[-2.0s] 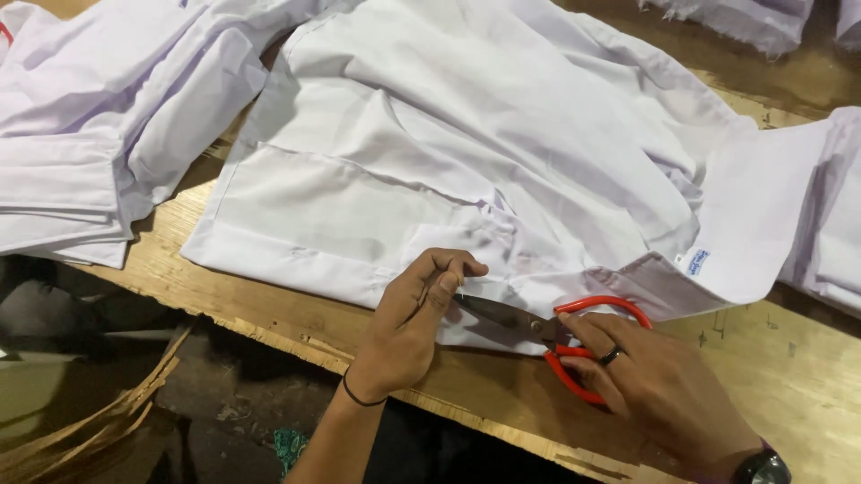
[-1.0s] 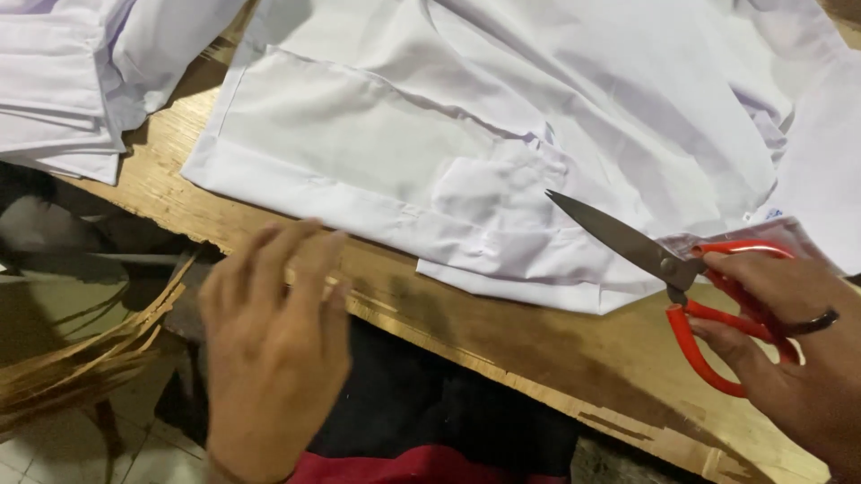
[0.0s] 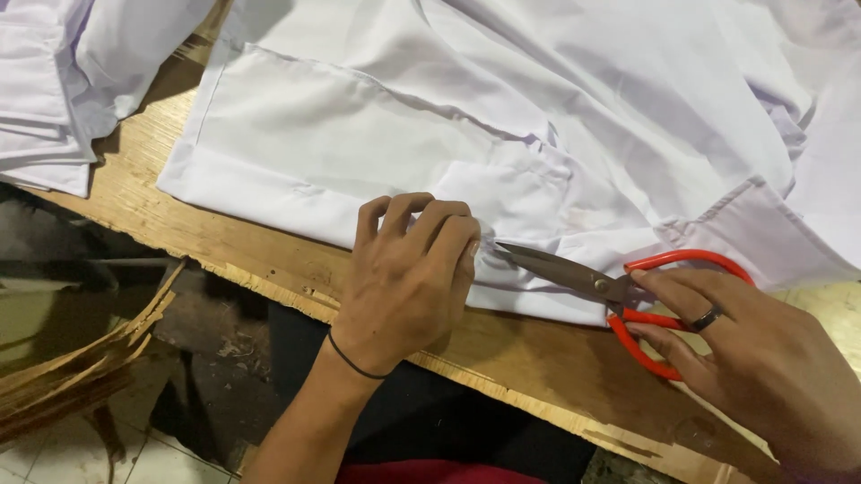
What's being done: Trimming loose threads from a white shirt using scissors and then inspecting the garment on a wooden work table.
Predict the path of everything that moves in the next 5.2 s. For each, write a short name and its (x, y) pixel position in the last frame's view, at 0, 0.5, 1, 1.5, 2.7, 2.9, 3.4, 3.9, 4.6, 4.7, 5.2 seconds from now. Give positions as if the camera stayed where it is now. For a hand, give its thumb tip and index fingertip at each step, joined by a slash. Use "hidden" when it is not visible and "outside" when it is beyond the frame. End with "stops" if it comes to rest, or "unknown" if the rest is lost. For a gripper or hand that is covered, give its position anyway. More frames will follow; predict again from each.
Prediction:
red-handled scissors: (609, 288) (618, 294) (611, 297) (609, 294) (599, 296) (602, 300) (525, 272) (524, 267) (520, 268) (524, 274) (553, 258)
white shirt with blue collar label: (538, 128) (555, 124) (565, 120) (556, 125) (550, 127) (559, 126) (524, 115) (504, 124) (501, 139) (510, 142) (528, 123)
left hand: (470, 238)/(471, 241) (484, 246)/(488, 247) (493, 244)/(491, 244) (482, 246)/(492, 245) (473, 244)/(490, 247) (436, 225)/(450, 224) (355, 204)/(382, 203) (353, 213)/(376, 210) (375, 252)/(402, 243) (348, 247)/(377, 236) (253, 352)/(239, 341)
right hand: (649, 327)/(644, 269) (654, 335)/(650, 277) (649, 344)/(643, 281) (638, 342)/(643, 279) (633, 336)/(631, 285) (632, 348)/(634, 288) (555, 312)/(547, 248) (551, 297)/(544, 242) (549, 301)/(543, 248) (552, 304)/(541, 247) (581, 299)/(575, 244)

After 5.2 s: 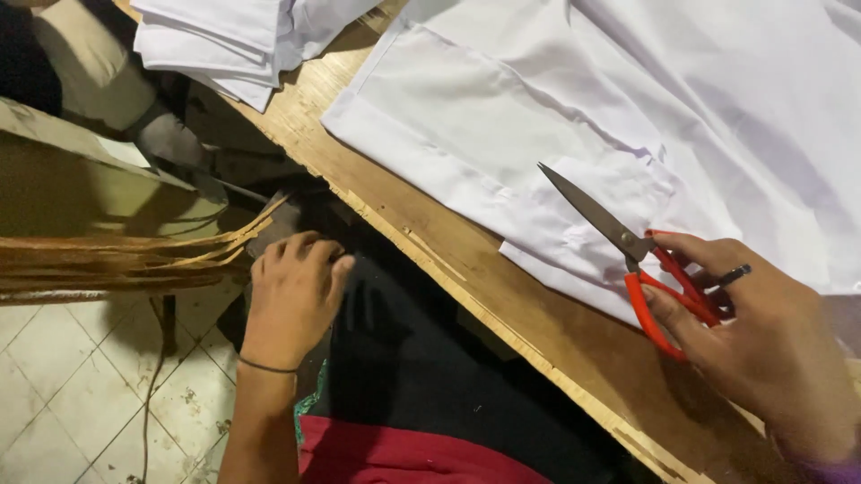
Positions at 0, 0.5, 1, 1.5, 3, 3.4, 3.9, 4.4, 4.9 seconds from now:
red-handled scissors: (634, 246) (609, 260) (612, 263) (610, 268) (607, 268) stops
white shirt with blue collar label: (646, 121) (585, 100) (610, 100) (653, 122) (667, 118) (649, 106) (664, 106) stops
left hand: (346, 264)/(337, 252) (496, 207)/(505, 192) (500, 196)/(499, 196) (479, 187)/(490, 189) (502, 199)/(504, 193) (496, 200)/(505, 193) (492, 191)/(499, 194) stops
right hand: (651, 288)/(659, 237) (621, 297)/(634, 248) (633, 304)/(634, 254) (632, 311)/(627, 258) (618, 310)/(627, 255) (617, 308)/(627, 256) (614, 306)/(627, 251) stops

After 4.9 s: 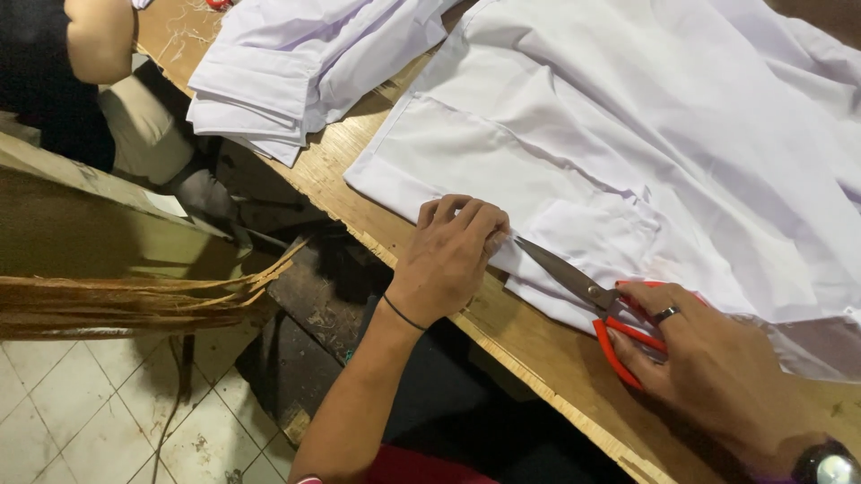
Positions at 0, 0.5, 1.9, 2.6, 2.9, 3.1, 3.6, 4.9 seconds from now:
red-handled scissors: (601, 297) (599, 299) (585, 288) (583, 288) (582, 292) (569, 271) (510, 239) (518, 240)
left hand: (494, 232)/(500, 236) (485, 235)/(496, 238) (483, 235)/(496, 239) (487, 229)/(494, 234) (462, 205)/(473, 208) (450, 200)/(463, 202) (409, 174)/(423, 177) (398, 175)/(409, 179)
right hand: (611, 337)/(624, 289) (611, 338)/(623, 287) (603, 330)/(609, 276) (599, 329)/(607, 274) (596, 322)/(602, 279) (587, 308)/(590, 258) (525, 272)/(539, 240) (532, 268)/(539, 237)

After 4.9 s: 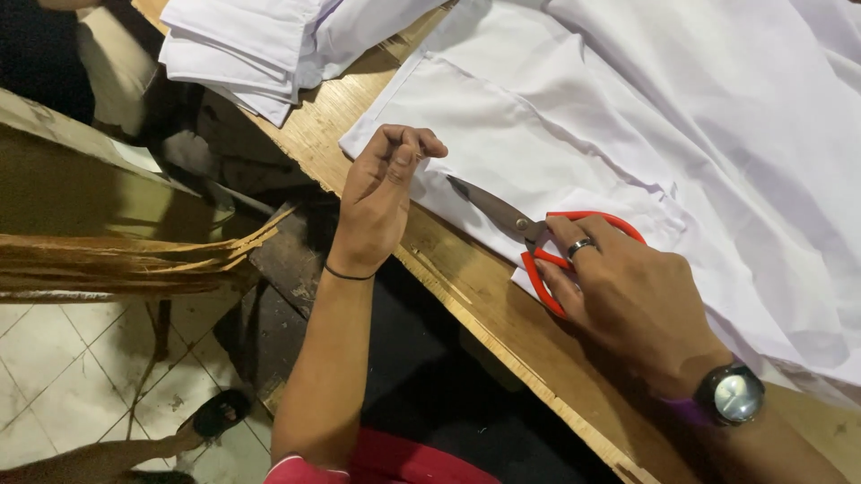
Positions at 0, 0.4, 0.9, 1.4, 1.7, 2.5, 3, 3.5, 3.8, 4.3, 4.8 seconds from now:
red-handled scissors: (531, 231) (531, 228) (532, 232) (531, 232) (523, 230) (568, 214) (580, 201) (588, 202) (626, 189) outside (805, 309)
white shirt with blue collar label: (659, 155) (655, 150) (657, 151) (665, 149) (663, 148) (660, 147) (660, 147) (660, 147) (660, 147) (660, 147) (652, 197)
left hand: (406, 149)/(419, 154) (404, 149)/(417, 156) (405, 154)/(421, 157) (391, 144)/(404, 144) (395, 146)/(408, 146) (318, 254)/(315, 233) (436, 393)/(441, 368) (374, 318)/(366, 319) (406, 375)/(389, 315) (438, 227)/(452, 175) (407, 273)/(425, 267)
right hand: (544, 263)/(555, 229) (547, 263)/(558, 231) (549, 262)/(558, 227) (553, 266)/(560, 219) (539, 260)/(549, 224) (586, 259)/(594, 207) (591, 242)/(605, 198) (593, 243)/(611, 201) (630, 224)/(664, 187) (831, 305)/outside (770, 347)/(792, 307)

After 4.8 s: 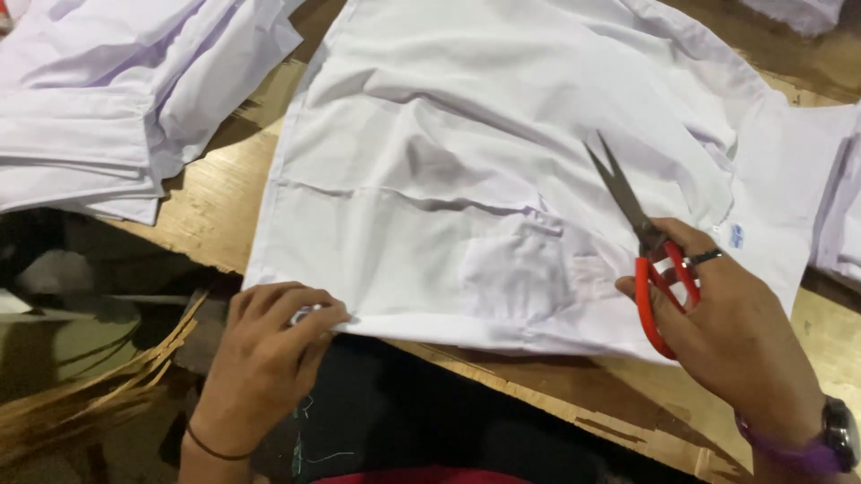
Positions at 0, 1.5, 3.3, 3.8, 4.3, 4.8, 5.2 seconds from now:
red-handled scissors: (648, 237) (645, 120) hidden (803, 339) (810, 360) (836, 356) (822, 350)
white shirt with blue collar label: (525, 175) (506, 181) (534, 195) (568, 194) (527, 196) (523, 190) (562, 182)
left hand: (328, 326)/(342, 315) (280, 181)/(280, 180) (366, 360)/(374, 358) (506, 316)/(539, 318) (661, 254)/(646, 262) (669, 247)/(673, 237) (702, 217)/(688, 232)
right hand: (635, 276)/(642, 237) (624, 151)/(644, 118) unknown

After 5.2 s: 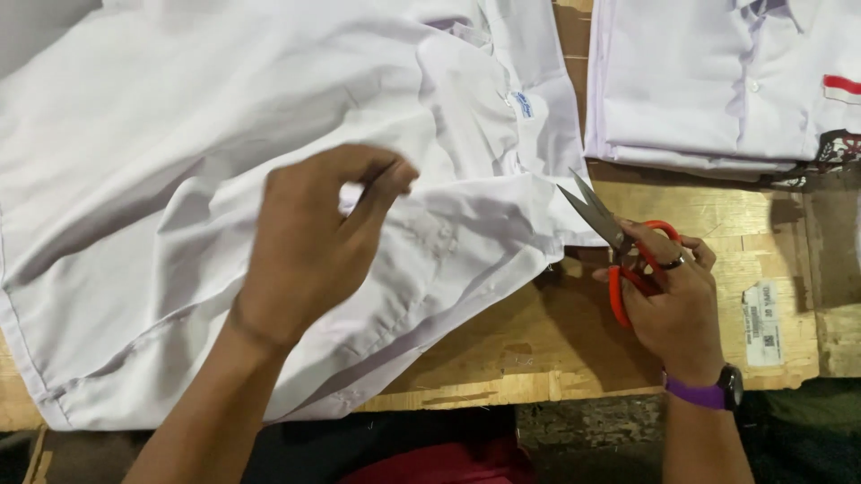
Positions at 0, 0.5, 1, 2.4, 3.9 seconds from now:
red-handled scissors: (622, 243) (695, 228) (518, 293) (539, 255) (624, 372)
white shirt with blue collar label: (282, 181) (282, 181) (273, 190) (295, 214) (235, 265)
left hand: (410, 183)/(415, 199) (292, 359)/(242, 297) (158, 186)/(117, 131) (116, 235)/(60, 171) (140, 385)/(144, 383)
right hand: (622, 272)/(625, 225) (664, 249)/(688, 219) (515, 331)/(514, 294) (526, 283)/(555, 242) (614, 323)/(614, 299)

